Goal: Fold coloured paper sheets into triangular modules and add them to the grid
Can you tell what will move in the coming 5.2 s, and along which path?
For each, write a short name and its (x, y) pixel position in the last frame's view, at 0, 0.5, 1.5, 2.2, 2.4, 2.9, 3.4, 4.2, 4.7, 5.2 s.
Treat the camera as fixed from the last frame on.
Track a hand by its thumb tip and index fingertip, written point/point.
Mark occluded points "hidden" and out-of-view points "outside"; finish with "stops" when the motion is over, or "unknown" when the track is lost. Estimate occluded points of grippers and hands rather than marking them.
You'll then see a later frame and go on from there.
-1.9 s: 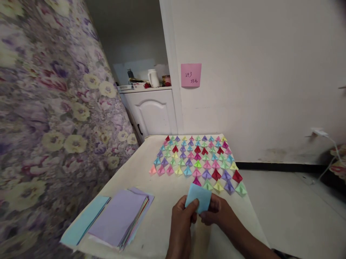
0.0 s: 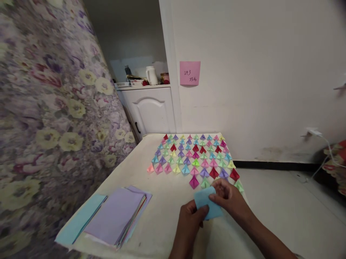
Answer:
light blue folded paper: (208, 202) (208, 202) (210, 203) (211, 204) (211, 203) (214, 198) (211, 204) (210, 206) (204, 200) (203, 200)
left hand: (209, 206)/(209, 213) (209, 205)/(208, 212) (212, 208)/(211, 215) (209, 208)/(207, 215) (208, 208)/(204, 216) (205, 202)/(206, 216) (210, 208)/(206, 215) (212, 208)/(210, 214) (209, 203)/(209, 200) (209, 204)/(208, 199)

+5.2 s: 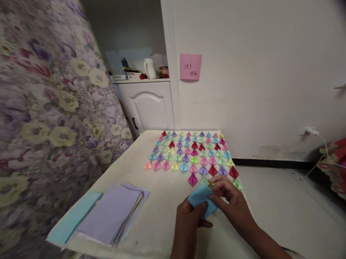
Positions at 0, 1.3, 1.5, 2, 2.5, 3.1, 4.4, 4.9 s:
light blue folded paper: (203, 199) (205, 200) (205, 200) (205, 200) (202, 197) (203, 197) (205, 198) (210, 196)
left hand: (209, 203)/(208, 198) (209, 202)/(209, 197) (210, 203)/(209, 198) (209, 203)/(208, 197) (206, 199)/(206, 194) (204, 199)/(206, 195) (204, 207)/(208, 196) (200, 198)/(198, 194)
right hand: (211, 195)/(216, 196) (211, 194)/(217, 195) (211, 193)/(216, 195) (210, 196)/(213, 196) (208, 199)/(209, 198) (207, 199)/(208, 200) (207, 200)/(211, 205) (210, 197)/(211, 193)

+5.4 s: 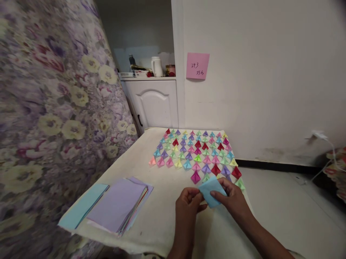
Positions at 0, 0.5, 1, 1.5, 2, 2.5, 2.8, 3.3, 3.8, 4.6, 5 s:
light blue folded paper: (212, 192) (212, 192) (211, 192) (210, 192) (211, 193) (213, 197) (211, 196) (206, 196) (206, 197) (206, 193) (209, 194)
left hand: (202, 193)/(200, 194) (202, 193)/(198, 193) (203, 194)/(200, 194) (203, 193)/(200, 197) (203, 192)/(197, 193) (215, 202)/(214, 206) (211, 198)/(210, 207) (202, 194)/(207, 202) (203, 191)/(204, 203) (201, 191)/(201, 202) (206, 193)/(204, 202)
right hand: (212, 192)/(213, 188) (212, 192)/(212, 188) (212, 193)/(212, 190) (212, 192)/(213, 192) (212, 193)/(213, 184) (212, 194)/(214, 197) (213, 194)/(215, 198) (215, 201)/(206, 199) (215, 206)/(204, 202) (208, 201)/(207, 183) (209, 197)/(209, 189)

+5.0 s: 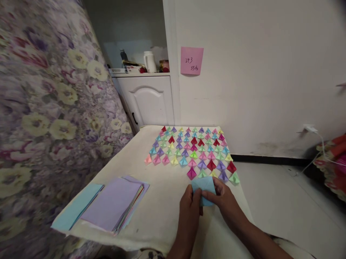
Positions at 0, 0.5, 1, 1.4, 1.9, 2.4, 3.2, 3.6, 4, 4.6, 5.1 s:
light blue folded paper: (204, 190) (209, 187) (208, 188) (207, 189) (211, 195) (212, 199) (207, 195) (208, 197) (207, 196) (205, 197) (197, 192)
left hand: (200, 189)/(199, 198) (198, 185)/(203, 197) (205, 190)/(204, 197) (203, 192)/(203, 194) (206, 194)/(206, 199) (207, 198)/(208, 202) (206, 196)/(207, 195) (207, 198)/(207, 197) (205, 195)/(204, 197) (205, 194)/(201, 185) (198, 188)/(196, 189)
right hand: (203, 192)/(204, 184) (209, 186)/(208, 181) (207, 187)/(207, 182) (206, 189)/(207, 184) (207, 189)/(207, 184) (206, 190)/(208, 184) (207, 186)/(210, 192) (206, 186)/(211, 194) (205, 186)/(208, 196) (204, 191)/(206, 196) (206, 187)/(202, 186)

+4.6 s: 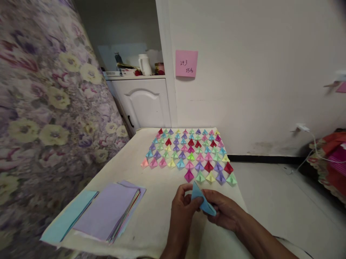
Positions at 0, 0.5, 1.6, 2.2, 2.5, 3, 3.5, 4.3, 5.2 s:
light blue folded paper: (202, 200) (194, 195) (190, 196) (194, 196) (195, 197) (196, 199) (198, 200) (198, 200) (204, 204)
left hand: (201, 197)/(197, 188) (194, 192)/(193, 192) (189, 189)/(188, 193) (194, 192)/(191, 192) (193, 193)/(192, 195) (195, 193)/(193, 195) (192, 190)/(196, 194) (186, 187)/(193, 189) (192, 198)/(191, 197)
right hand: (201, 194)/(203, 199) (203, 190)/(199, 190) (203, 193)/(202, 189) (203, 195)/(204, 196) (204, 194)/(206, 197) (198, 196)/(200, 196) (201, 194)/(203, 198) (200, 193)/(202, 197) (204, 196)/(207, 200)

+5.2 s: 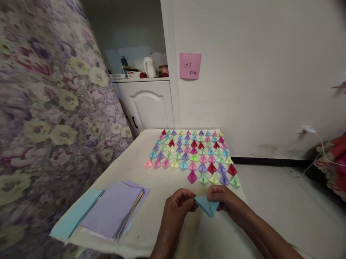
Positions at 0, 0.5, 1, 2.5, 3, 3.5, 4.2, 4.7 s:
light blue folded paper: (208, 205) (211, 208) (211, 206) (203, 197) (201, 196) (202, 196) (204, 194) (206, 197)
left hand: (196, 199)/(195, 197) (200, 209)/(197, 208) (201, 205)/(199, 201) (208, 199)/(206, 200) (205, 198)/(205, 201) (205, 199)/(205, 203) (207, 202)/(205, 191) (204, 197)/(205, 195)

